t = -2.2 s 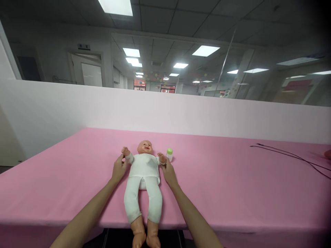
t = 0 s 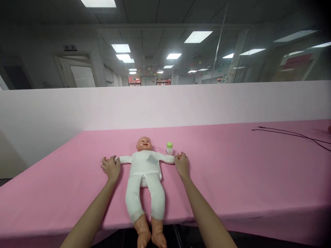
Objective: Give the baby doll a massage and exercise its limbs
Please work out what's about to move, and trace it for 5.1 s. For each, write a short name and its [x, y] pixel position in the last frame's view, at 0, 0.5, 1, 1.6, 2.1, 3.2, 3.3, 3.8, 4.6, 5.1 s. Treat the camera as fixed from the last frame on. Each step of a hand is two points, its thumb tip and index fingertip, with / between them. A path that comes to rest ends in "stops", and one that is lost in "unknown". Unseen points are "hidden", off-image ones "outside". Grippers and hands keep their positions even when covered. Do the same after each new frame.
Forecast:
left hand: [117, 157]/[116, 157] [123, 159]/[125, 154] [130, 161]/[133, 158] [129, 160]/[132, 160] [128, 160]/[132, 159] [132, 160]/[133, 159] [132, 160]/[133, 158] [140, 156]/[141, 152] [117, 161]/[113, 165] [119, 157]/[112, 151]
right hand: [177, 155]/[180, 152] [172, 155]/[169, 152] [166, 157]/[163, 157] [166, 157]/[163, 157] [166, 157]/[163, 156] [171, 154]/[167, 152] [174, 153]/[171, 150] [162, 159]/[159, 156] [175, 154]/[179, 157] [169, 152]/[175, 151]

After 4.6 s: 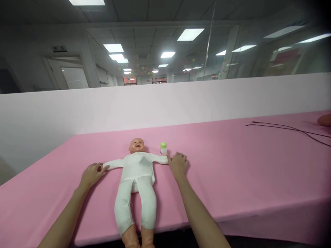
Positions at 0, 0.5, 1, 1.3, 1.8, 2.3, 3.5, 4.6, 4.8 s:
baby doll in white outfit: [137, 172] [137, 173] [136, 173] [136, 173] [136, 173] [136, 183] stops
left hand: [107, 166]/[104, 169] [109, 161]/[101, 155] [117, 169]/[116, 159] [116, 166]/[115, 160] [118, 175]/[121, 170] [114, 159]/[115, 168] [116, 166]/[118, 165] [118, 175]/[119, 176] [117, 168]/[120, 168]
right hand: [168, 155]/[172, 157] [161, 153]/[168, 152] [150, 167]/[152, 159] [151, 165]/[153, 157] [154, 172]/[152, 168] [152, 156]/[152, 160] [149, 169]/[147, 161] [149, 174]/[149, 171] [149, 169]/[149, 166]

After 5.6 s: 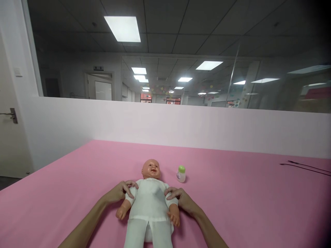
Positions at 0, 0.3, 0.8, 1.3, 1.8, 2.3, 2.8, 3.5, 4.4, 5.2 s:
baby doll in white outfit: [150, 211] [150, 211] [151, 208] [151, 205] [151, 203] [151, 204] [151, 207] [151, 209] [149, 212] [146, 211]
left hand: [131, 199]/[133, 199] [133, 191]/[135, 189] [134, 184]/[135, 185] [135, 187]/[135, 186] [134, 179]/[133, 184] [133, 193]/[133, 192] [133, 179]/[134, 181] unknown
right hand: [168, 204]/[168, 201] [168, 200]/[167, 197] [169, 195]/[166, 189] [168, 197]/[167, 194] [170, 192]/[167, 189] [169, 198]/[168, 198] [168, 193]/[167, 191] [169, 194]/[166, 191] [188, 182]/[193, 179] [169, 193]/[169, 192]

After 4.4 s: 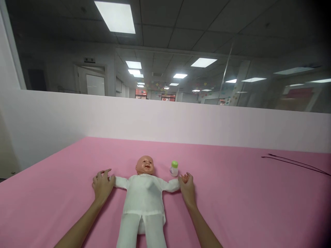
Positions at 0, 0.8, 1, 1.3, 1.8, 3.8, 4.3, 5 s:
baby doll in white outfit: [144, 206] [141, 205] [140, 202] [139, 201] [140, 200] [143, 204] [144, 201] [142, 204]
left hand: [111, 176]/[111, 170] [125, 187]/[133, 183] [125, 186]/[132, 184] [124, 189]/[131, 181] [129, 186]/[131, 185] [152, 186]/[152, 179] [143, 184]/[136, 174] [141, 197]/[136, 183]
right hand: [180, 176]/[186, 173] [163, 187]/[162, 187] [164, 186]/[163, 186] [166, 187]/[164, 187] [169, 189]/[163, 188] [143, 186]/[143, 173] [151, 183]/[154, 175] [152, 192]/[156, 182]

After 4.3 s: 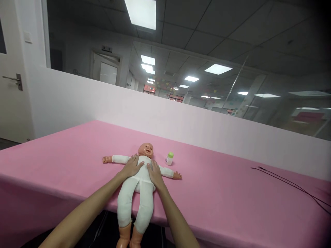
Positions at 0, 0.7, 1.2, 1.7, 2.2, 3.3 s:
left hand: [143, 161]/[137, 154] [140, 169]/[137, 161] [145, 165]/[141, 158] [145, 165]/[142, 158] [144, 170]/[143, 162] [117, 222]/[119, 214]
right hand: [149, 163]/[152, 159] [149, 168]/[153, 163] [149, 166]/[152, 161] [146, 165]/[148, 160] [145, 169]/[145, 163] [172, 167]/[172, 172]

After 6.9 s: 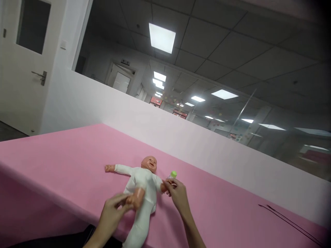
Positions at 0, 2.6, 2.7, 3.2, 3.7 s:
left hand: [132, 202]/[132, 199] [128, 225]/[128, 218] [136, 200]/[134, 194] outside unknown
right hand: [163, 182]/[163, 187] [169, 182]/[169, 186] [161, 184]/[162, 187] [180, 191]/[179, 199] [174, 241]/[164, 247]

